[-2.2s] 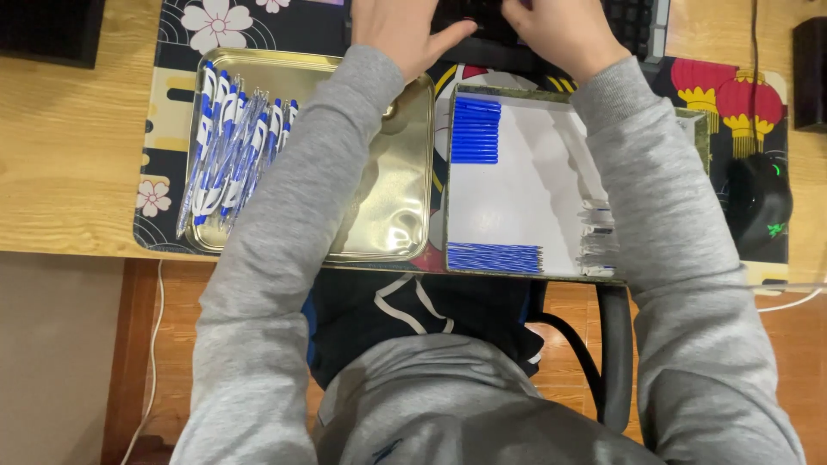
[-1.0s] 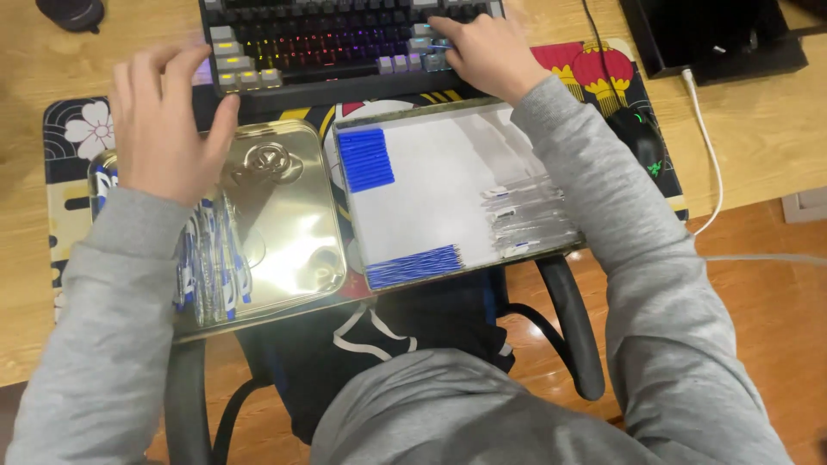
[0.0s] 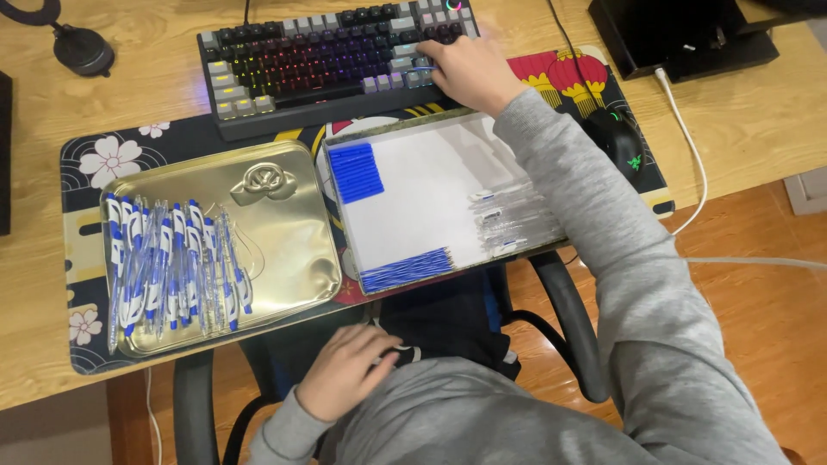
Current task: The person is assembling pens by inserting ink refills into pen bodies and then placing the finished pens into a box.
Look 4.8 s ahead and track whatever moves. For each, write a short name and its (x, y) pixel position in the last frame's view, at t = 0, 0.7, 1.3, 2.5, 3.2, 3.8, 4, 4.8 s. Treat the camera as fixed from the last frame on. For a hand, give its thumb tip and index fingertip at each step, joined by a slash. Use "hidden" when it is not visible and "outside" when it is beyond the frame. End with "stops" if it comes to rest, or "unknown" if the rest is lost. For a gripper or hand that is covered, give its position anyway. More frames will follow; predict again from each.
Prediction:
thin blue ink refill: (423, 68) (423, 70) (431, 59) (419, 54) (492, 199) (488, 276) (496, 261) (473, 381)
clear pen with white clip: (239, 265) (239, 265) (239, 265) (239, 265) (239, 265) (247, 251) (247, 244) (389, 342)
left hand: (393, 355)/(397, 341) (363, 325)/(363, 310) (319, 353)/(317, 338) (347, 322)/(337, 306) (325, 345)/(337, 336) (246, 275)/(230, 278) (247, 277)/(238, 277) (388, 333)/(392, 326)
right hand: (437, 66)/(423, 46) (437, 66)/(422, 46) (443, 58)/(430, 39) (435, 57)/(412, 39) (485, 207)/(461, 197) (483, 280)/(462, 273) (488, 272)/(465, 266) (433, 371)/(415, 362)

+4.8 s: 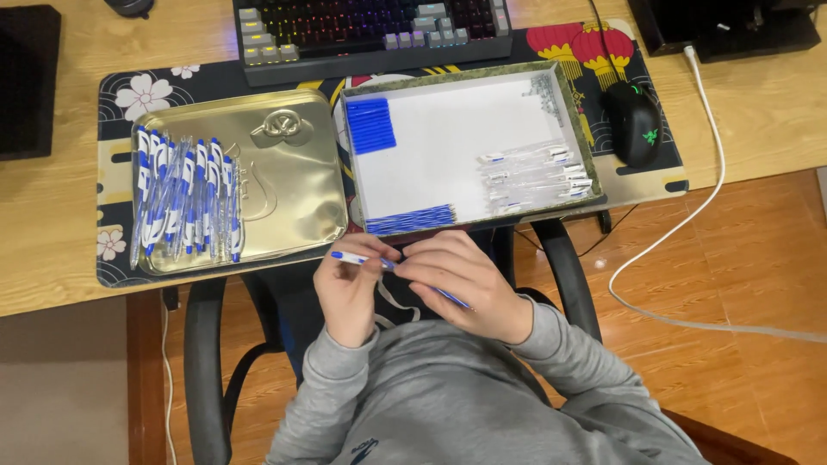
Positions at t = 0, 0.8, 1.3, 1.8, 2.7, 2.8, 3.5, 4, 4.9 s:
thin blue ink refill: (448, 297) (442, 295) (454, 252) (435, 259) (382, 77) (371, 73) (369, 69) (390, 96) (462, 137)
clear pen with white clip: (375, 262) (370, 252) (394, 273) (407, 267) (426, 264) (426, 263) (425, 261) (416, 253) (424, 163)
blue plastic pen plunger: hidden hidden hidden (410, 265) (368, 98) (360, 99) stops
left hand: (375, 254)/(380, 254) (364, 248)/(364, 235) (407, 276)/(390, 260) (418, 266)/(402, 255) (429, 275)/(427, 266) (426, 276)/(425, 265) (426, 272)/(425, 261) (418, 265)/(415, 235) (368, 240)/(374, 232)
right hand: (411, 284)/(395, 274) (403, 274)/(386, 261) (422, 260)/(401, 268) (408, 270)/(401, 253) (387, 96)/(386, 101) (385, 91)/(386, 97) (377, 91)/(377, 93) (390, 104)/(407, 122) (418, 159)/(412, 151)

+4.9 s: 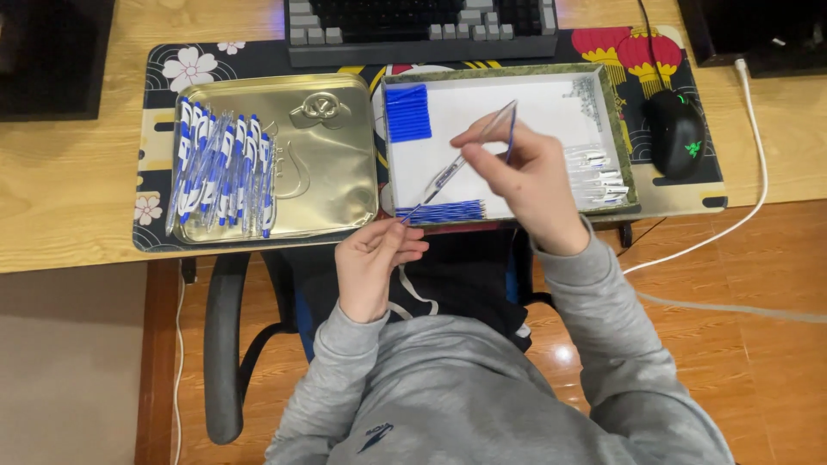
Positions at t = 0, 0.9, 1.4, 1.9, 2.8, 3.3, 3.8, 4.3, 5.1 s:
thin blue ink refill: (512, 129) (568, 100) (603, 54) (609, 46) (574, 135) (592, 119) (541, 189) (533, 199) (507, 273)
clear pen with white clip: (468, 152) (541, 84) (614, 63) (612, 39) (571, 156) (562, 154) stops
clear pen with white clip: (267, 190) (267, 190) (267, 190) (267, 190) (267, 190) (267, 190) (286, 175) (284, 170) (449, 229)
thin blue ink refill: (420, 204) (432, 188) (441, 201) (442, 193) (451, 202) (444, 201) hidden hidden hidden
left hand: (400, 227)/(406, 220) (393, 219)/(393, 211) (411, 203)/(410, 199) (429, 211)/(420, 195) (442, 217)/(428, 193) (290, 193)/(282, 186) (290, 201)/(287, 191) (280, 198)/(274, 189) (427, 249)/(421, 226)
right hand: (465, 148)/(459, 139) (512, 107)/(511, 112) (602, 76)/(633, 95) (607, 64)/(632, 81) (568, 158)/(568, 159) (573, 142)/(569, 137) (524, 197)/(516, 186) (517, 206)/(509, 198) (464, 258)/(446, 249)

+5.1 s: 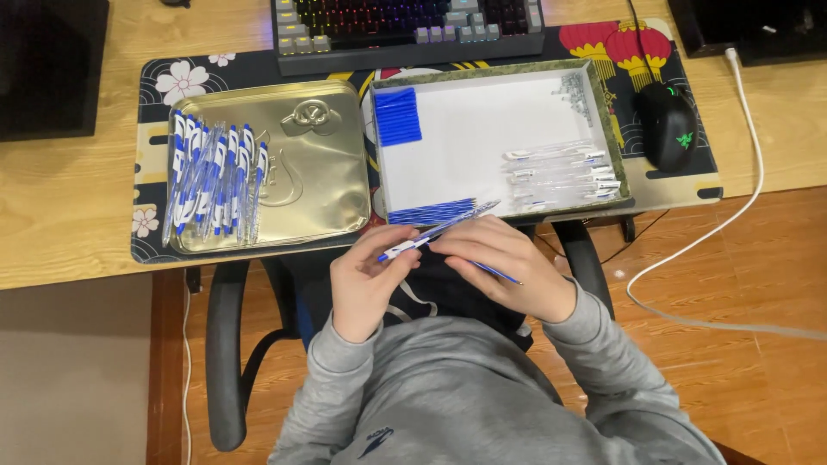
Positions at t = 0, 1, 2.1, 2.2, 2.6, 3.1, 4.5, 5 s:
thin blue ink refill: (495, 273) (488, 250) (523, 207) (538, 150) (431, 60) (389, 68) (499, 166) (561, 65)
clear pen with white clip: (437, 231) (423, 259) (438, 250) (442, 252) (446, 261) (443, 259) (433, 202) (503, 95)
blue plastic pen plunger: hidden hidden (462, 225) (465, 173) (408, 92) (393, 93) stops
left hand: (417, 252)/(411, 229) (431, 258)/(419, 244) (443, 259)/(449, 248) (449, 262)/(451, 250) (455, 270)/(458, 256) (454, 270)/(457, 255) (384, 232)/(388, 220) (401, 241)/(407, 231)
right hand: (451, 259)/(434, 252) (445, 252)/(429, 258) (466, 207)/(463, 206) (477, 166)/(477, 162) (428, 86)/(427, 88) (404, 87)/(405, 89) (457, 200)/(446, 177) (506, 90)/(493, 96)

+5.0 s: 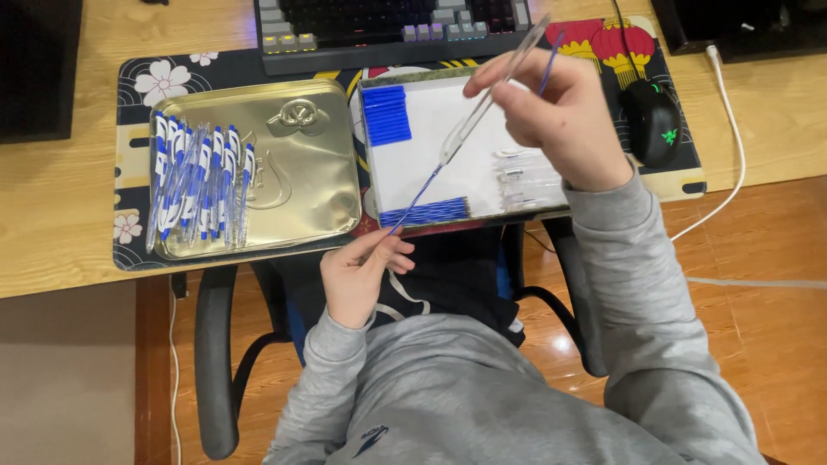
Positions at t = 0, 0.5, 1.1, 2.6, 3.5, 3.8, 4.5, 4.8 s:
thin blue ink refill: (550, 61) (483, 136) (578, 46) (580, 113) (555, 146) (563, 143) (574, 143) (567, 161)
clear pen with white clip: (494, 90) (472, 146) (581, 48) (563, 111) (561, 165) (540, 174) stops
left hand: (392, 240)/(397, 230) (376, 231)/(381, 222) (380, 211)/(385, 200) (435, 215)/(417, 200) (385, 209)/(376, 183) (290, 198)/(279, 184) (257, 209)/(257, 207) (258, 210)/(252, 205)
right hand: (495, 86)/(483, 92) (445, 153)/(439, 161) (567, 67)/(601, 88) (562, 126)/(552, 121) (548, 172)/(541, 170) (553, 169)/(547, 165) (543, 156)/(537, 145) (539, 168)/(530, 158)

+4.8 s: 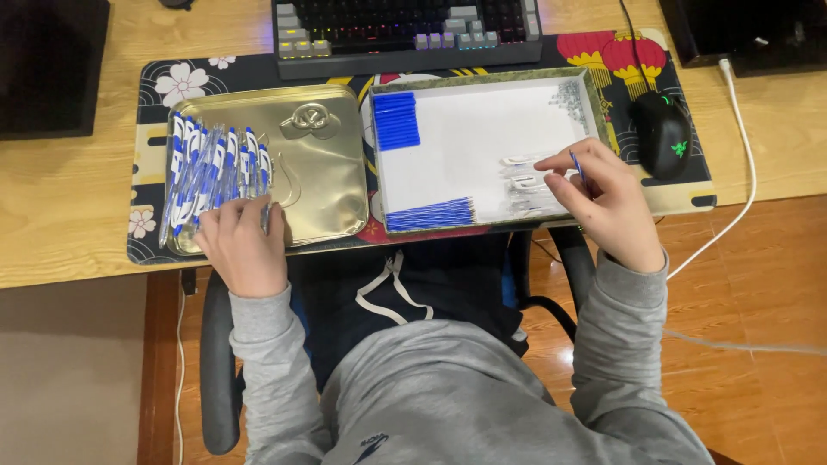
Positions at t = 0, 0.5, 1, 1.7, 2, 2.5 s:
thin blue ink refill: (578, 168) (569, 175) (517, 237) (484, 203) (488, 248) (486, 267)
clear pen with white clip: (265, 191) (279, 175) (483, 253) (418, 247) (436, 250) (428, 243)
left hand: (272, 207)/(266, 202) (276, 200)/(270, 198) (448, 270)/(455, 257) (413, 253)/(414, 247) (427, 251)/(421, 241) (411, 244)/(403, 237)
right hand: (550, 175)/(541, 164) (542, 184)/(533, 175) (481, 240)/(474, 233) (468, 215)/(449, 207) (449, 241)/(431, 233) (445, 260)/(426, 254)

